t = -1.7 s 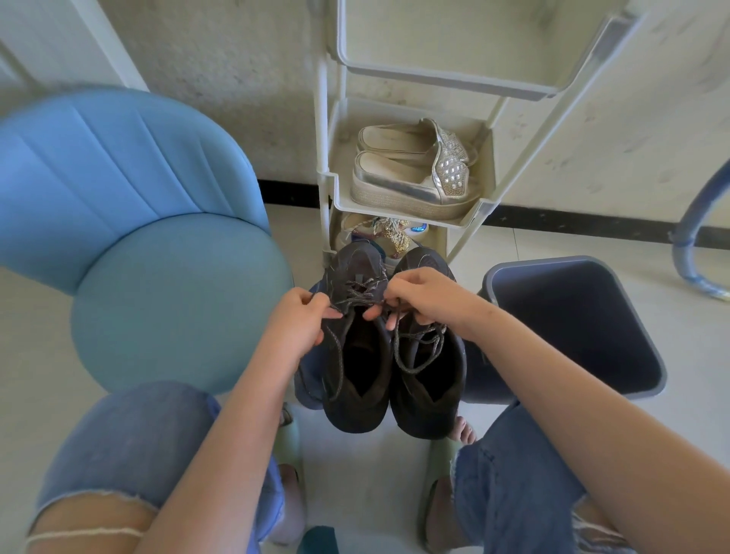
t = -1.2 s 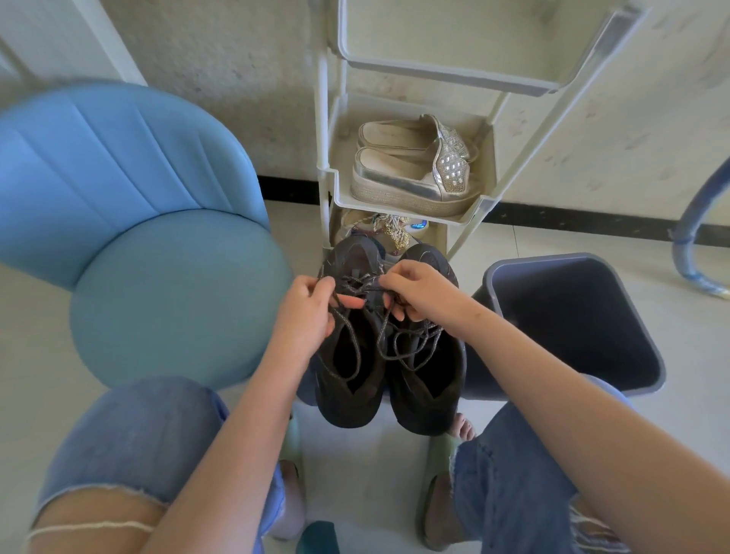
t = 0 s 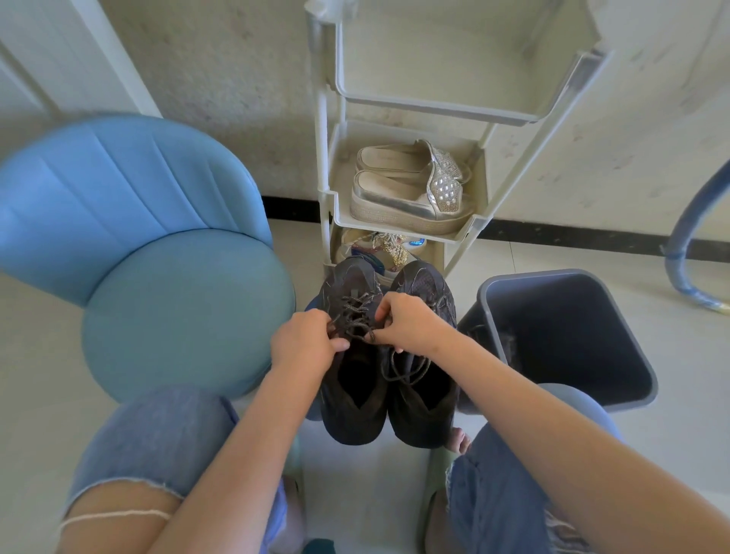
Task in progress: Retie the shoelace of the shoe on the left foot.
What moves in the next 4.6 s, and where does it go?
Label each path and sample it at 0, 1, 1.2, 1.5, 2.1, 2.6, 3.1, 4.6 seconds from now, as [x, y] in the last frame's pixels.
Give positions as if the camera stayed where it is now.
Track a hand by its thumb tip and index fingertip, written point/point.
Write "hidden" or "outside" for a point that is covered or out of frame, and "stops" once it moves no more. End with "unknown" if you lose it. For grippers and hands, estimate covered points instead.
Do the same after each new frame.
left hand: [345, 334]/[328, 333] [298, 312]/[319, 310] [343, 319]/[354, 312] [347, 307]/[339, 314] [354, 309]/[350, 315] [333, 303]/[344, 307] [351, 311]/[349, 320] [359, 316]/[334, 329]
right hand: [364, 337]/[375, 320] [379, 298]/[377, 306] [377, 303]/[368, 306] [367, 305]/[367, 306] [369, 302]/[368, 305] [370, 302]/[368, 305] [363, 298]/[370, 303] [363, 314]/[366, 319]

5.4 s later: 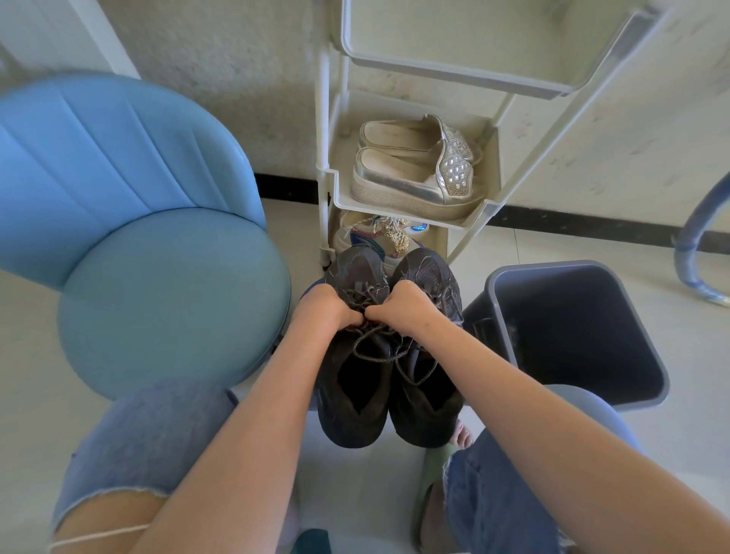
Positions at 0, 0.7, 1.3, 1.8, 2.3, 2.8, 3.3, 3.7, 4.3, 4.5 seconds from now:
left hand: [359, 317]/[342, 311] [348, 307]/[353, 316] [349, 310]/[342, 321] [349, 306]/[350, 316] [346, 305]/[342, 325] [343, 300]/[343, 310] [342, 308]/[343, 326] [342, 307]/[346, 326] [336, 296]/[342, 319] [364, 341]/[343, 336]
right hand: [368, 312]/[389, 312] [366, 307]/[387, 314] [362, 304]/[338, 305] [366, 302]/[341, 300] [356, 305]/[343, 299] [373, 286]/[366, 278] [358, 310]/[384, 317] [372, 310]/[375, 310] [358, 311]/[382, 333] [361, 320]/[390, 344]

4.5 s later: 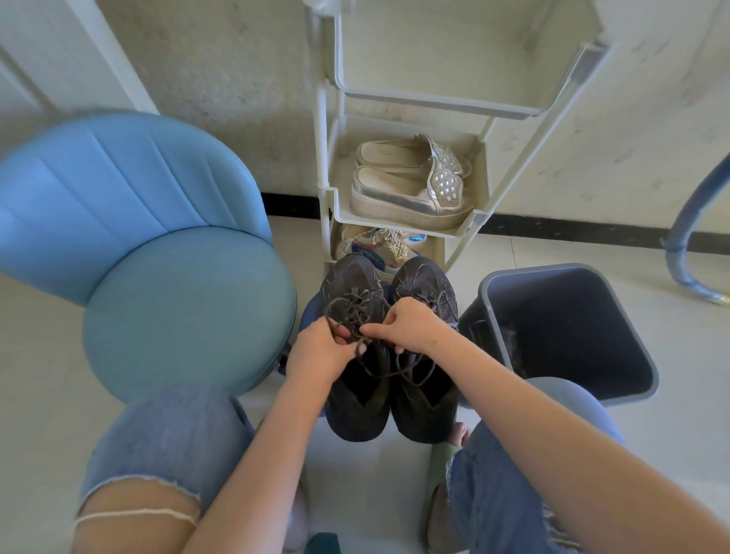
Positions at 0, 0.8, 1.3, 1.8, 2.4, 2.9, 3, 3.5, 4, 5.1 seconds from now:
dark gray shoelace: [356, 326] [356, 323] [357, 315] [355, 315] [355, 304] [360, 162] [352, 155] [349, 167] [346, 183] [362, 283]
left hand: [365, 343]/[346, 339] [341, 329]/[336, 328] [329, 306]/[334, 316] [309, 303]/[314, 312] [323, 231]/[330, 230] outside outside outside [343, 185]/[329, 161] [356, 316]/[351, 315]
right hand: [362, 324]/[389, 345] [379, 332]/[386, 335] [376, 310]/[382, 322] [376, 316]/[382, 327] [395, 223]/[372, 214] outside outside outside/[329, 37] [365, 4]/[346, 24] [413, 201]/[398, 205]

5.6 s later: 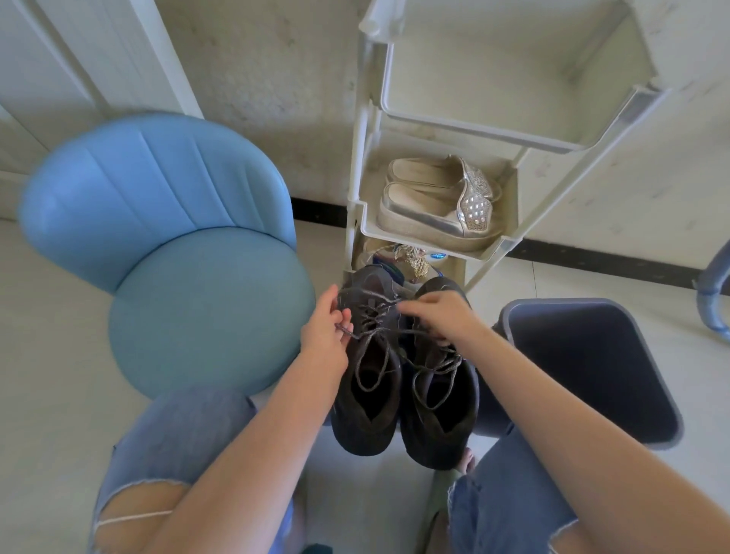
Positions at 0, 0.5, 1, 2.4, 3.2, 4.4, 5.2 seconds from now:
dark gray shoelace: [374, 324] [364, 331] [374, 332] [378, 334] [370, 330] [375, 325] [398, 237]
left hand: [339, 291]/[344, 299] [303, 298]/[309, 301] [377, 323]/[359, 338] [376, 344]/[349, 319] [352, 328]/[345, 318] [348, 332]/[345, 310] [382, 211]/[399, 219]
right hand: [398, 303]/[409, 319] [378, 341]/[391, 342] [375, 347]/[385, 336] [377, 343]/[390, 320] [375, 328]/[390, 297] [389, 340]/[391, 329] [412, 108]/[390, 117]

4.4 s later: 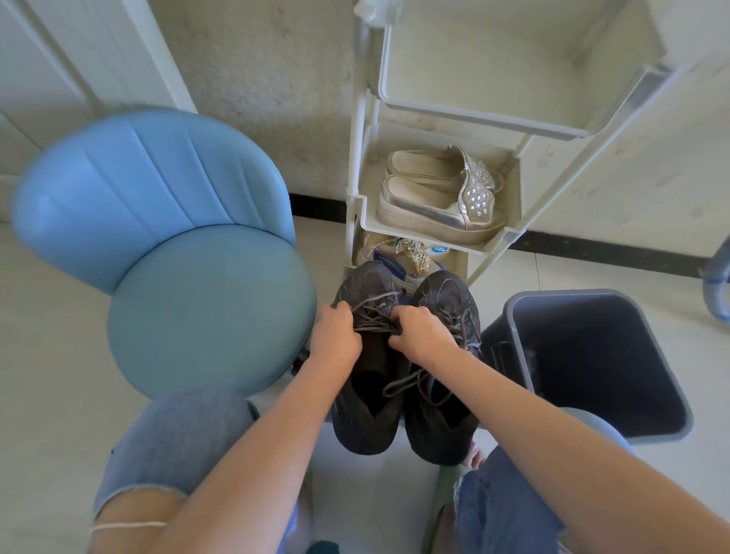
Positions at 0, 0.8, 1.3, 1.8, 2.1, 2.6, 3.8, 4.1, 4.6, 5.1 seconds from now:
dark gray shoelace: [376, 321] [398, 230] [390, 210] [396, 185] [391, 186] [393, 185] [385, 192] [380, 196] [377, 224] [405, 206]
left hand: [350, 328]/[346, 306] [381, 203]/[400, 211] [367, 61]/[396, 58] [410, 5]/[442, 24] outside/[441, 9] outside outside outside [402, 12]/[423, 56] [401, 121]/[428, 93]
right hand: [391, 336]/[393, 325] [411, 93]/[388, 103] [415, 15]/[395, 17] [415, 5]/[389, 3] outside outside outside outside outside/[424, 55] [444, 120]/[411, 109]

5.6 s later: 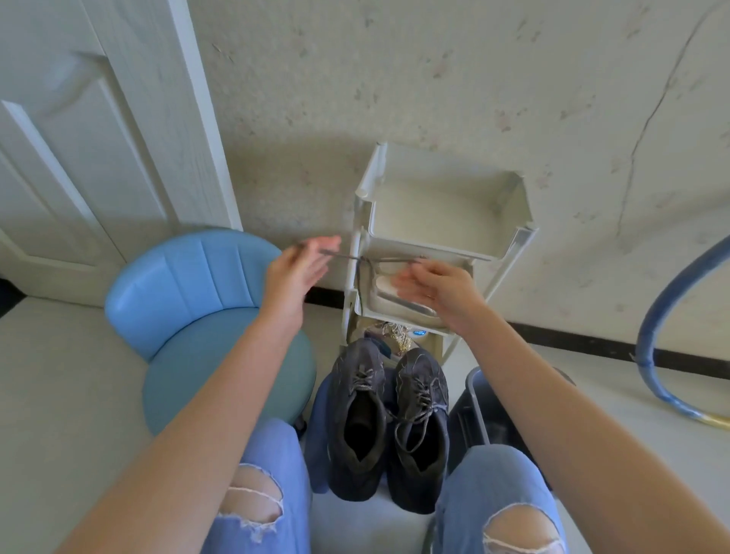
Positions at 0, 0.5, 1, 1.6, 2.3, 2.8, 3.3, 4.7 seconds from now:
dark gray shoelace: [365, 286] [363, 380] [356, 372] [362, 390] [360, 392] [362, 392] [362, 378] [367, 379]
left hand: [321, 242]/[335, 244] [275, 346]/[274, 363] [312, 325]/[316, 338] [339, 396]/[335, 396] [313, 376]/[289, 353] [344, 390]/[336, 404] [368, 358]/[376, 364] [370, 358]/[378, 376]
right hand: [411, 272]/[402, 268] [475, 343]/[459, 351] [396, 331]/[396, 347] [393, 391]/[400, 392] [407, 340]/[413, 341] [384, 393]/[389, 392] [375, 379]/[376, 379] [368, 365]/[371, 365]

